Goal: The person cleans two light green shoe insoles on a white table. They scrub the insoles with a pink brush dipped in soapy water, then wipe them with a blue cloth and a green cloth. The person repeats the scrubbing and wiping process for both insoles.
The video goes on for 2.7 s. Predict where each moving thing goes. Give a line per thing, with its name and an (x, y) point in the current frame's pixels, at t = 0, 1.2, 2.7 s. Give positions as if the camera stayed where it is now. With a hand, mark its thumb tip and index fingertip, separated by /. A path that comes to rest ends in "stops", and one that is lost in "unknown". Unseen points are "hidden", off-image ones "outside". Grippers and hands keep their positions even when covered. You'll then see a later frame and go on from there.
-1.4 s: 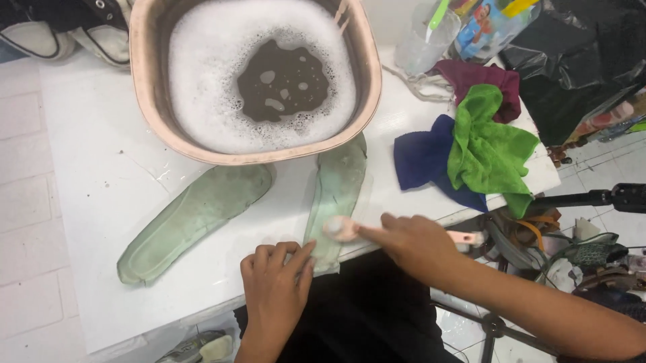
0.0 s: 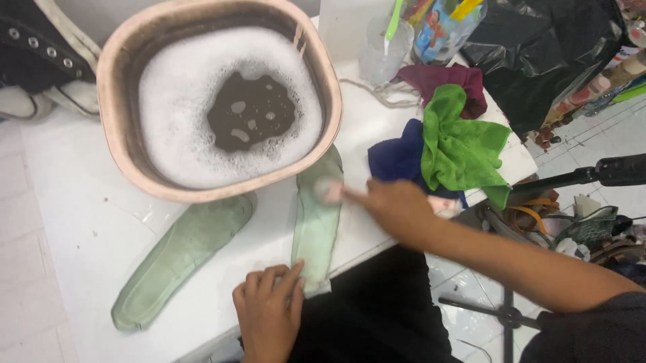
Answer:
pink scrub brush: (382, 199) (360, 247) (311, 92)
right hand: (371, 221)/(334, 211) (360, 226)/(323, 216) (296, 104)/(292, 116)

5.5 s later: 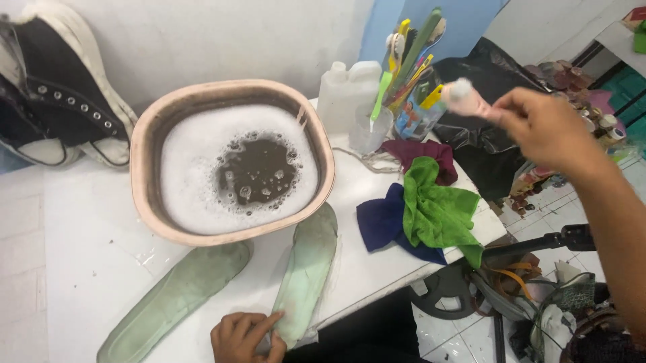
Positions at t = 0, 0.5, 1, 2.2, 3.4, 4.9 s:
pink scrub brush: (510, 119) (353, 296) (355, 248) (357, 251) (372, 266) (373, 205)
left hand: (271, 336)/(282, 314) (282, 329)/(289, 310) stops
right hand: (492, 117)/(493, 124) (351, 299)/(315, 287) (337, 252)/(317, 239) (347, 253)/(321, 241) (365, 266)/(338, 252) (357, 202)/(340, 196)

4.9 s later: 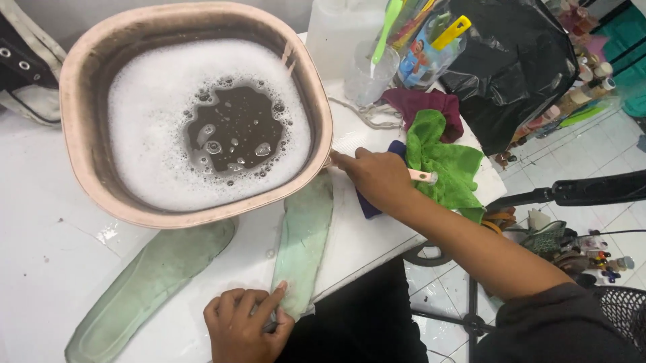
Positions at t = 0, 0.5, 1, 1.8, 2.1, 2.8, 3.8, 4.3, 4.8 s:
pink scrub brush: (373, 168) (375, 172) (368, 234) (356, 261) (380, 210) (355, 240) (377, 203) (361, 206) (341, 252)
light green insole: (303, 244) (292, 246) (289, 246) (287, 247) (289, 247) (285, 254) (286, 247) stops
left hand: (277, 310)/(283, 289) (240, 311)/(253, 283) (242, 304)/(256, 283) (279, 300)/(255, 286) (279, 301)/(258, 286) (294, 315)/(257, 288) (287, 305)/(254, 280) (285, 307)/(254, 280) (261, 291)/(257, 278)
right hand: (355, 165)/(335, 158) (364, 168)/(351, 160) (361, 232)/(331, 215) (354, 268)/(313, 254) (371, 208)/(336, 192) (350, 246)/(307, 226) (368, 204)/(337, 188) (350, 208)/(311, 194) (334, 260)/(290, 246)

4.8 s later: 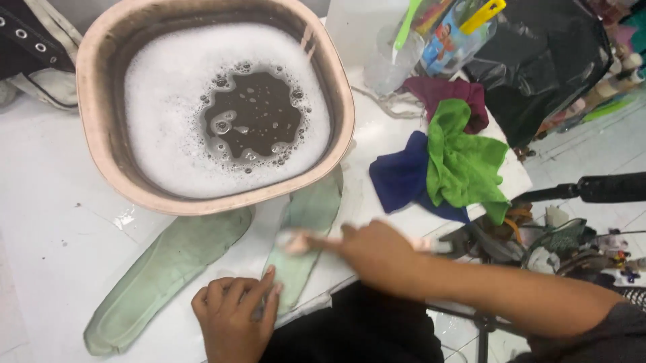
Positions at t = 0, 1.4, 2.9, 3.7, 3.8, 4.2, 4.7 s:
pink scrub brush: (359, 244) (346, 251) (388, 218) (374, 219) (376, 211) (386, 248) (392, 252)
light green insole: (305, 236) (303, 265) (302, 274) (307, 270) (309, 266) (311, 264) (310, 255)
left hand: (277, 284)/(273, 272) (274, 332)/(284, 271) (324, 257)/(303, 249) (319, 260)/(319, 210) (321, 256)/(319, 208) (318, 264)/(320, 207) (322, 256)/(319, 220)
right hand: (352, 252)/(305, 238) (344, 258)/(297, 236) (370, 216)/(341, 194) (362, 217)/(336, 185) (371, 223)/(342, 186) (377, 248)/(346, 213) (385, 254)/(349, 214)

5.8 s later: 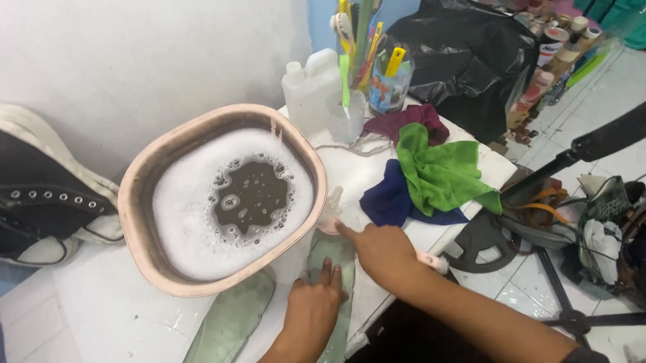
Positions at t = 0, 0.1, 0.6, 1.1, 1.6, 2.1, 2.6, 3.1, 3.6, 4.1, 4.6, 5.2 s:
pink scrub brush: (380, 244) (392, 271) (395, 249) (405, 283) (377, 256) (376, 238) (406, 263) (377, 225) (386, 215) stops
light green insole: (332, 297) (330, 291) (328, 288) (329, 292) (327, 291) (325, 278) (324, 288) (324, 294) (320, 300) (320, 300) (330, 309) (323, 303)
green cloth: (439, 171) (439, 171) (439, 171) (439, 171) (439, 171) (439, 171) (439, 171) (439, 171) (441, 175) (475, 151) (453, 161) (453, 161)
dark blue cloth: (390, 199) (390, 199) (390, 199) (390, 199) (390, 199) (390, 199) (390, 199) (390, 199) (390, 199) (390, 199) (394, 192) (367, 290)
left hand: (343, 295)/(335, 266) (343, 294)/(334, 265) (343, 293)/(332, 263) (343, 297)/(333, 264) (342, 294)/(334, 266) (337, 291)/(329, 263) (341, 296)/(333, 269) (336, 301)/(329, 281) (260, 360)/(245, 336) unknown
right hand: (368, 245)/(336, 225) (387, 276)/(348, 249) (384, 250)/(352, 222) (397, 287)/(359, 255) (359, 258)/(336, 233) (362, 249)/(339, 231) (387, 262)/(358, 236) (383, 241)/(351, 213) (431, 188)/(427, 169) (503, 119)/(504, 132) (405, 178)/(409, 177) (386, 289)/(380, 275)

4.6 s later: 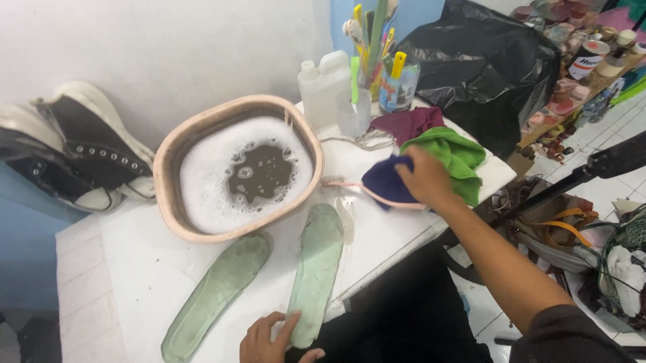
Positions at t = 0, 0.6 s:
dark blue cloth: (390, 182) (339, 252)
left hand: (326, 347)/(297, 317) (300, 336)/(284, 333)
right hand: (398, 167)/(403, 167) (353, 248)/(347, 234)

